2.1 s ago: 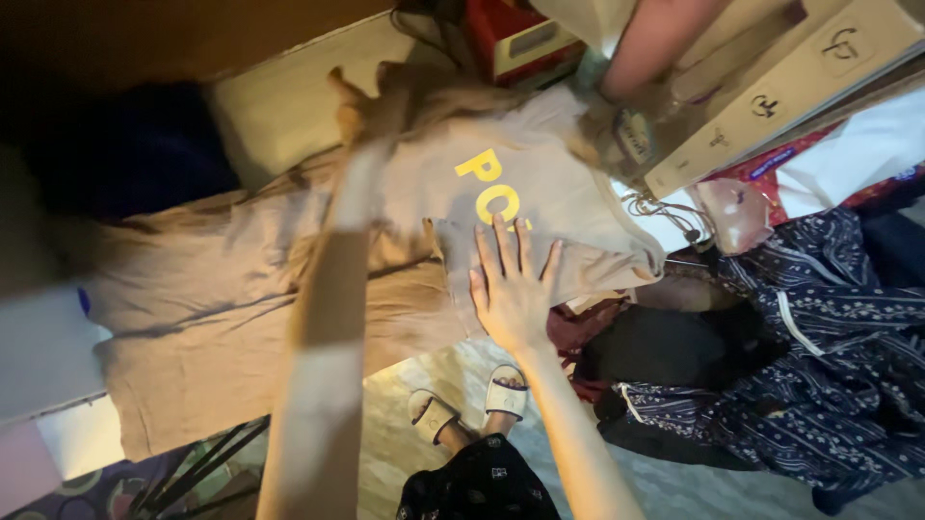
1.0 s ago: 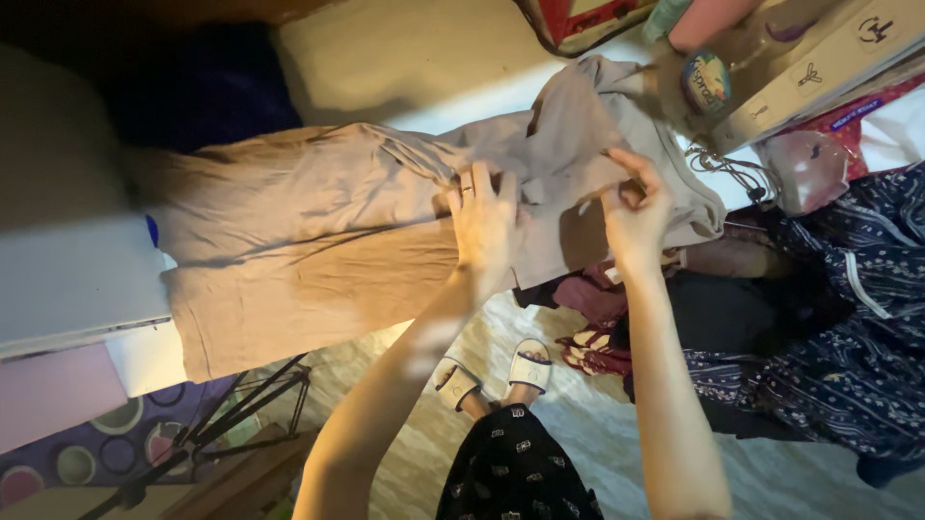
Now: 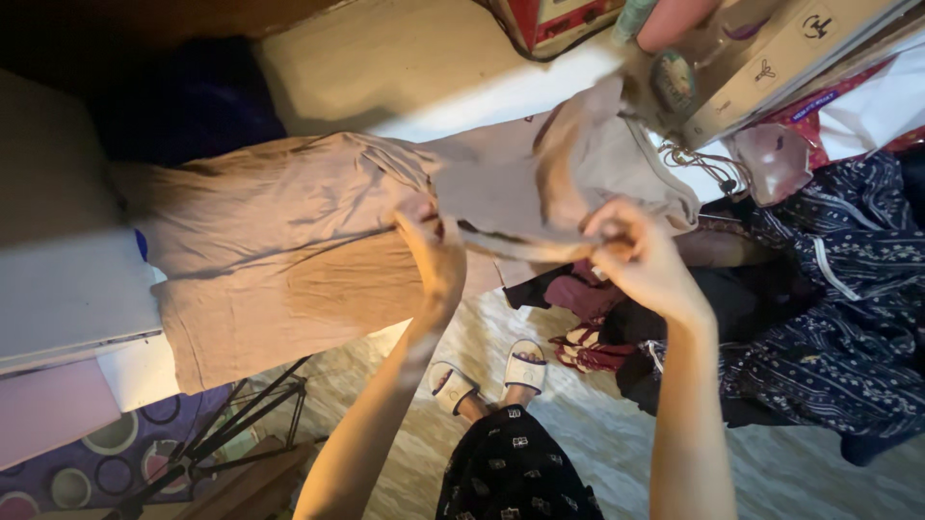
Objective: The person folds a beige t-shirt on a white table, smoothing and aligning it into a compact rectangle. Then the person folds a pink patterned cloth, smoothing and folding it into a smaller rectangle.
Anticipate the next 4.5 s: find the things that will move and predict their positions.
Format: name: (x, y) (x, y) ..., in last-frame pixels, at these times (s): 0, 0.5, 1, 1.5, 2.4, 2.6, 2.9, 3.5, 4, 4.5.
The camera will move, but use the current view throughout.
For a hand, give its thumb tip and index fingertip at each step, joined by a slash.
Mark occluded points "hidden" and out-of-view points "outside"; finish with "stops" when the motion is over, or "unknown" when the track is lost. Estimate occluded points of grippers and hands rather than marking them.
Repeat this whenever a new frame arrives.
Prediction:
beige t-shirt: (409, 228) (410, 231) (410, 235) (410, 232) (405, 231) (407, 226) (414, 219) (427, 243) (422, 252) (431, 248)
left hand: (447, 211)/(429, 199) (466, 220)/(435, 215) (466, 228)/(406, 201) (483, 232)/(492, 193) (310, 217)/(309, 192) (279, 188)/(262, 133) (231, 183)/(217, 137) (219, 285)/(178, 320) (213, 338)/(164, 354) (224, 267)/(229, 261)
right hand: (594, 253)/(591, 232) (584, 148)/(612, 128) (590, 161)/(624, 104) (554, 192)/(549, 167) (436, 230)/(436, 193) (450, 227)/(421, 175) (486, 206)/(466, 160) (476, 246)/(444, 203) (485, 243)/(471, 230) (430, 223)/(428, 175)

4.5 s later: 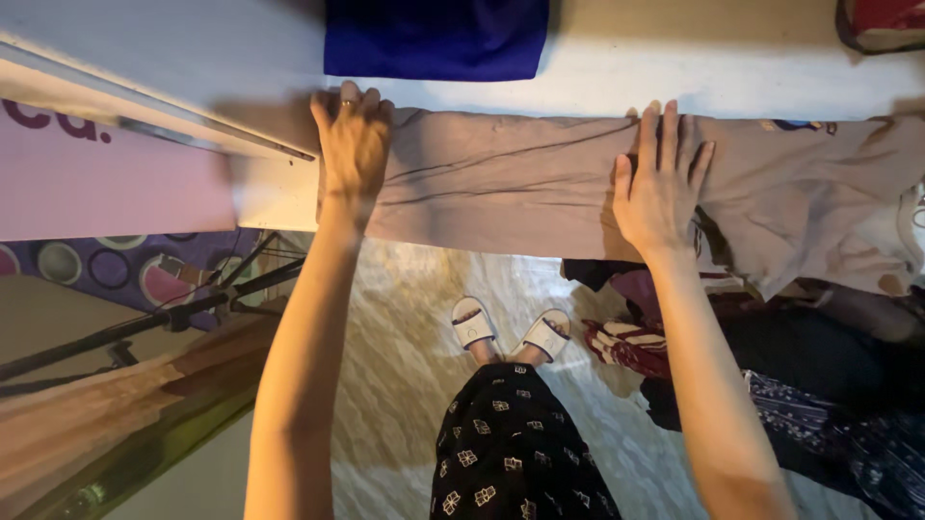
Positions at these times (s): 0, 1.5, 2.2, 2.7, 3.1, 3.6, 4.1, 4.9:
left hand: (378, 114)/(381, 110) (470, 155)/(458, 125) (703, 282)/(745, 200) (703, 262)/(764, 228) (703, 267)/(733, 246) (749, 276)/(779, 264) (707, 202)/(701, 143) (698, 227)/(719, 151)
right hand: (621, 161)/(654, 107) (633, 175)/(636, 143) (828, 288)/(825, 285) (807, 195)/(813, 156) (864, 189)/(863, 164) (869, 180)/(865, 147) (856, 160)/(876, 128) (808, 171)/(866, 114)

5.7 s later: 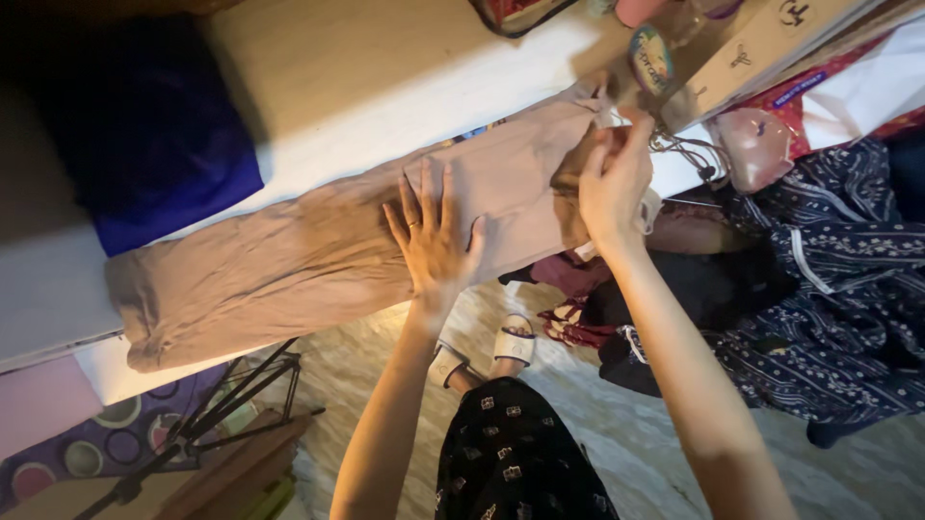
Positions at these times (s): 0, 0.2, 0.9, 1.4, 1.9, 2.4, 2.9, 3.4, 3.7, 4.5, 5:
beige t-shirt: (397, 235) (400, 236) (400, 236) (392, 237) (396, 231) (414, 232) (401, 249) (462, 221) (463, 222) (470, 225) (412, 240)
left hand: (484, 215)/(448, 165) (483, 215)/(444, 166) (482, 215)/(444, 165) (469, 215)/(438, 173) (326, 227)/(287, 201) (203, 317)/(165, 344) (300, 347)/(265, 306) (342, 289)/(314, 258) (370, 267)/(339, 240) (312, 267)/(296, 274) (387, 243)/(359, 215)
right hand: (598, 135)/(615, 102) (579, 112)/(586, 75) (575, 108)/(575, 85) (461, 193)/(460, 143) (379, 243)/(368, 200) (286, 302)/(268, 261) (393, 234)/(378, 233) (428, 235)/(458, 194) (447, 226)/(443, 168) (421, 239)/(413, 213) (478, 233)/(475, 203)

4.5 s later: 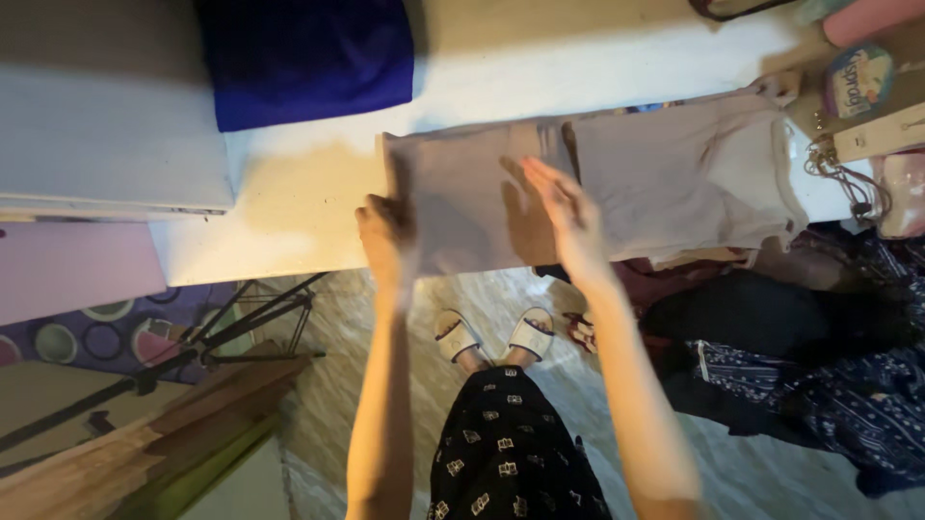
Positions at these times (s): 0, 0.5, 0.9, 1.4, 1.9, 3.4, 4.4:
beige t-shirt: (593, 188) (526, 187) (560, 195) (566, 193) (493, 106) (519, 161) (515, 172)
left hand: (407, 189)/(389, 191) (521, 178)/(500, 141) (528, 186)/(515, 143) (551, 195)/(527, 162) (564, 253)/(578, 195) (482, 179)/(460, 131) (524, 173)/(520, 125)
right hand: (547, 186)/(534, 161) (596, 198)/(589, 172) (653, 227)/(679, 183) (607, 172)/(587, 160) (584, 211)/(595, 173) (554, 160)/(572, 111) (541, 117)/(553, 72)

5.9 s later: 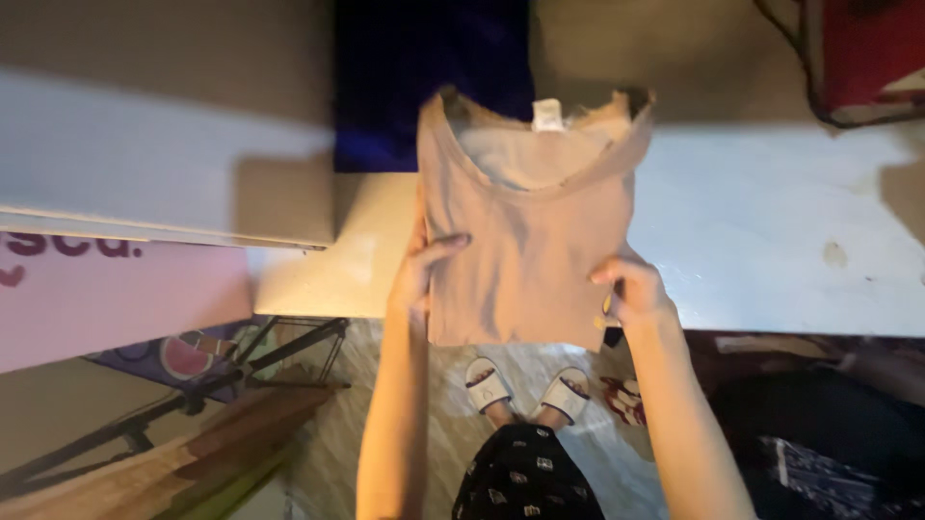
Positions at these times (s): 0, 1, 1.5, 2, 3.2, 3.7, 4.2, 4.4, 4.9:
beige t-shirt: (528, 224) (393, 65) (491, 48) stops
navy and white patterned garment: (846, 477) (846, 477) (846, 477) (846, 477) outside outside hidden hidden outside
left hand: (458, 248)/(438, 195) (403, 190)/(367, 147) (479, 228)/(458, 180) (496, 244)/(488, 200) outside outside outside outside (879, 438)/outside
right hand: (599, 274)/(585, 237) (477, 184)/(504, 134) (494, 255)/(495, 205) (514, 251)/(519, 209) outside outside outside outside outside

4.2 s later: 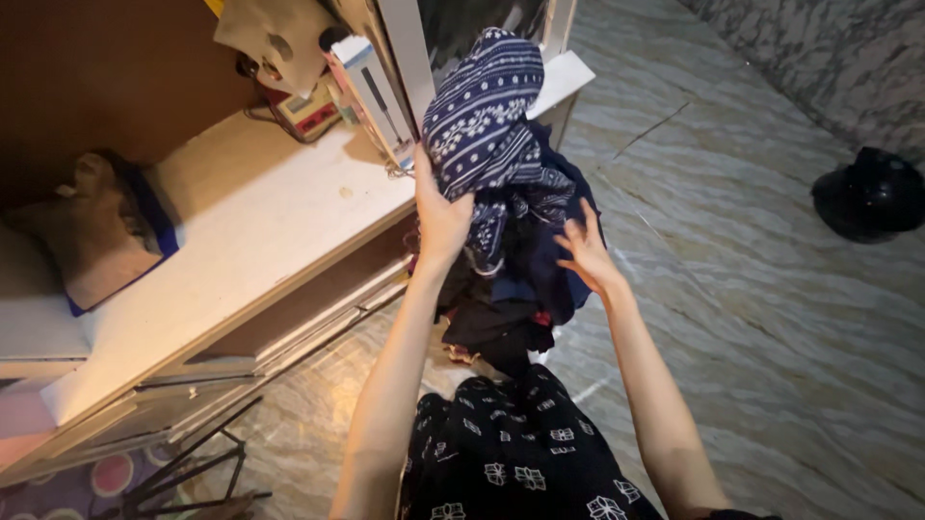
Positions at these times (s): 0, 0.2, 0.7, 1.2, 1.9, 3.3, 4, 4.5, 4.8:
navy and white patterned garment: (488, 137) (508, 169) (523, 221) (521, 209) (482, 186) (454, 208) stops
plain navy garment: (561, 246) (561, 246) (572, 250) (566, 242) (557, 230) (549, 189) stops
pink patterned cloth: (543, 318) (543, 318) (543, 318) (543, 318) (543, 318) (528, 244) (522, 144) (454, 183) (488, 173)
left hand: (471, 179)/(423, 137) (502, 202)/(458, 160) (514, 282)/(500, 233) (534, 284)/(520, 224) (520, 283)/(523, 253) (521, 208)/(520, 199) (481, 192)/(455, 145) (490, 163)/(489, 181) (450, 148)/(460, 147)
right hand: (568, 222)/(583, 201) (579, 219)/(574, 211) (568, 268)/(574, 256) (534, 244)/(549, 235) (551, 309)/(555, 299) (519, 193)/(511, 200) (553, 140)/(576, 92) (527, 232)/(535, 184) (553, 153)/(536, 146)

